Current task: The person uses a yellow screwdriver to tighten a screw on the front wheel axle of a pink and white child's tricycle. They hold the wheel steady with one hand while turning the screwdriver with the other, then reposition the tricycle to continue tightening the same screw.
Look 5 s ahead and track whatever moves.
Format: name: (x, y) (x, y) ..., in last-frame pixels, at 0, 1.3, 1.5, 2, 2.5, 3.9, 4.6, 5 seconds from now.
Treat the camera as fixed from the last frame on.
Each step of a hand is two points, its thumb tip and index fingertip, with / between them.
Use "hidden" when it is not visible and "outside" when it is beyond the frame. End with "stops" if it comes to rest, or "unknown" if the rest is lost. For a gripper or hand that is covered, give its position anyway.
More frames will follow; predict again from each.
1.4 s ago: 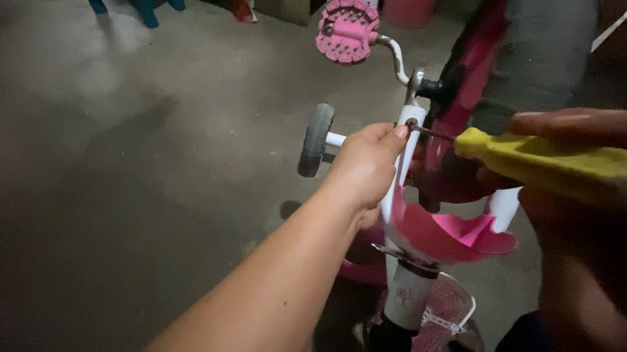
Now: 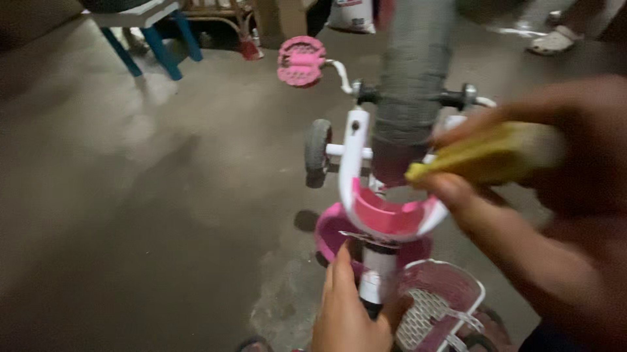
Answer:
yellow screwdriver: (470, 159) (626, 221) outside (597, 248) hidden hidden hidden hidden
pink and white child's tricycle: (387, 191) (354, 178) (345, 176) (347, 181) (343, 182) (332, 182) (404, 185) (438, 178)
left hand: (401, 302)/(345, 242) (323, 215)/(309, 189) (303, 217)/(298, 190) (296, 225)/(288, 187) (289, 224)/(264, 186) (377, 159)/(367, 144) (421, 142)/(408, 121) (442, 137)/(431, 128)
right hand: (427, 173)/(470, 98) outside (621, 253)/outside (605, 223)/(601, 196) (542, 119)/(539, 117) (450, 232)/(448, 224) (578, 299)/(569, 273) outside/(568, 336)

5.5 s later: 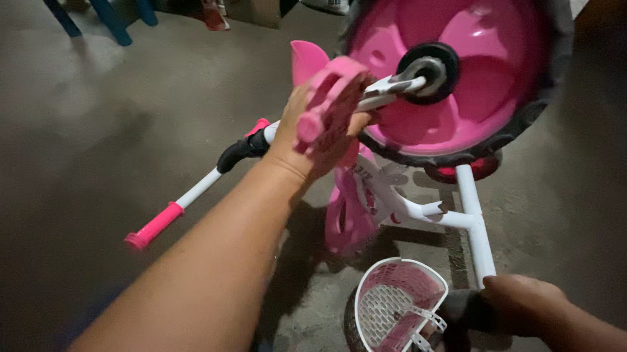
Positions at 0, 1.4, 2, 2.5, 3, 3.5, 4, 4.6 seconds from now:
yellow screwdriver: hidden hidden (447, 199) (425, 195) (450, 188) (460, 183) (432, 153) (440, 158)
pink and white child's tricycle: (372, 152) (383, 151) (374, 134) (369, 133) (363, 129) (365, 125) stops
left hand: (372, 115)/(364, 74) (374, 88)/(368, 48) (366, 93)/(357, 66) (361, 97)/(358, 93) (365, 89)/(365, 92) (378, 82)/(373, 60) (376, 73)/(374, 40) (378, 74)/(377, 44)
right hand: (503, 319)/(500, 308) (482, 269)/(482, 249) (440, 221)/(439, 188) (489, 209)/(475, 203) (464, 203)/(423, 218) (463, 196)/(450, 199) (434, 156)/(429, 173) (426, 173)/(443, 163)

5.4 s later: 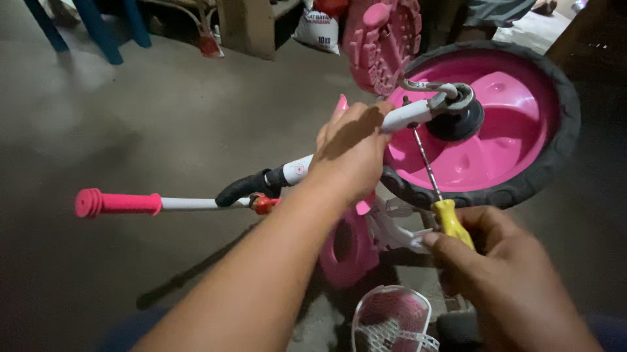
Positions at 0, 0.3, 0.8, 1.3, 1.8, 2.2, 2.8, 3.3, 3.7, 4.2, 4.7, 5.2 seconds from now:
yellow screwdriver: (443, 205) (460, 200) (450, 204) (450, 202) (439, 211) (442, 213) (453, 202) (446, 202) (436, 198) (434, 201) (425, 205) (433, 202)
left hand: (386, 134)/(391, 112) (373, 141)/(375, 124) (399, 52)/(388, 25) (392, 6)/(404, 15) (400, 28)/(392, 44) unknown
right hand: (432, 235)/(447, 222) (452, 223)/(465, 216) (451, 215)/(443, 223) (452, 217)/(445, 217) (427, 233)/(432, 218) (432, 232)/(437, 218) (446, 224)/(440, 216) (438, 224)/(443, 212) (429, 224)/(433, 210) (427, 224)/(432, 214) (431, 213)/(416, 216) (420, 226)/(445, 218)

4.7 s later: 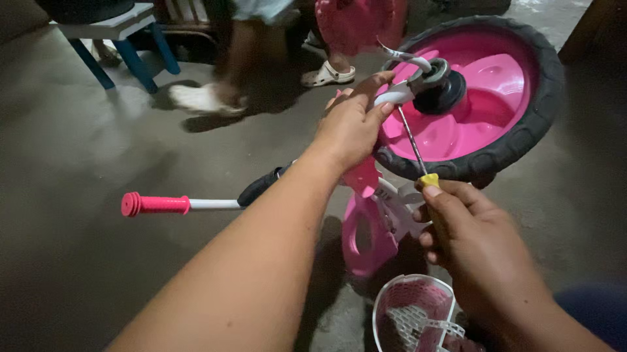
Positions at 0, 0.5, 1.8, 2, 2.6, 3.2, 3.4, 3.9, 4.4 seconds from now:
yellow screwdriver: (427, 180) (435, 176) (431, 167) (436, 170) (437, 169) (441, 172) (443, 165) (442, 165) (434, 159)
left hand: (391, 102)/(391, 72) (391, 103)/(387, 85) (394, 101)/(385, 91) (391, 103)/(383, 87) (391, 102)/(387, 85) (392, 101)/(384, 90) (393, 102)/(384, 89) (393, 99)/(386, 83) (393, 99)/(386, 85)
right hand: (432, 186)/(421, 193) (425, 200)/(451, 190) (420, 188)/(419, 196) (426, 191)/(445, 192) (417, 180)/(438, 189) (430, 150)/(411, 187) (431, 173)/(452, 189) (428, 179)/(446, 190) (420, 164)/(435, 194)

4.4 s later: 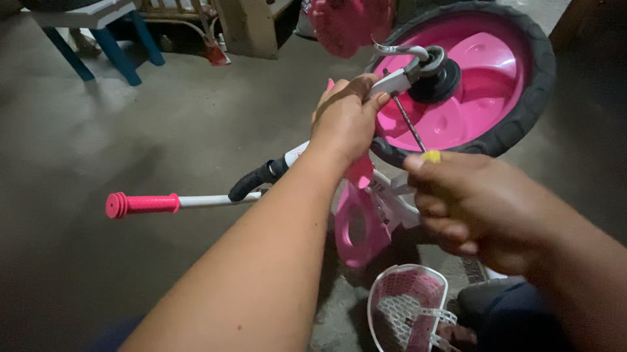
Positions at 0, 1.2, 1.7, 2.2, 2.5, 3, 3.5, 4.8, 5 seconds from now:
yellow screwdriver: (429, 156) (431, 154) (432, 165) (454, 172) (441, 167) (435, 166) (429, 173) (451, 171) (446, 174)
left hand: (386, 96)/(379, 82) (387, 97)/(378, 81) (386, 98)/(380, 84) (385, 95)/(383, 86) (385, 87)/(371, 94) (384, 87)/(370, 96) (385, 90)/(370, 97) stops
right hand: (415, 161)/(430, 191) (418, 156)/(411, 188) (416, 192)/(445, 175) (461, 183)/(462, 191) (441, 187)/(453, 187) (432, 191)/(437, 189) (441, 183)/(427, 195) (449, 205)/(461, 195) (446, 201)/(449, 203)

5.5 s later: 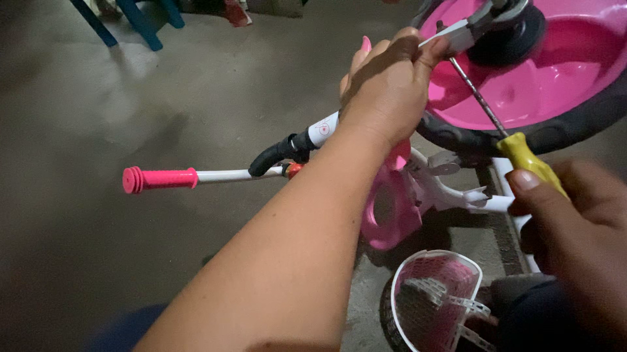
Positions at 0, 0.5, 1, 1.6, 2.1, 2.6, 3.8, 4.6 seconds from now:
yellow screwdriver: (511, 144) (511, 143) (502, 146) (496, 148) (493, 150) (501, 146) (495, 147) (473, 151)
right hand: (521, 177)/(520, 192) (509, 178)/(526, 186) (496, 192)/(510, 196) (489, 188)/(513, 188) (484, 186)/(494, 185) (487, 182)/(502, 179) (488, 175)/(487, 179) (482, 173)/(450, 192)

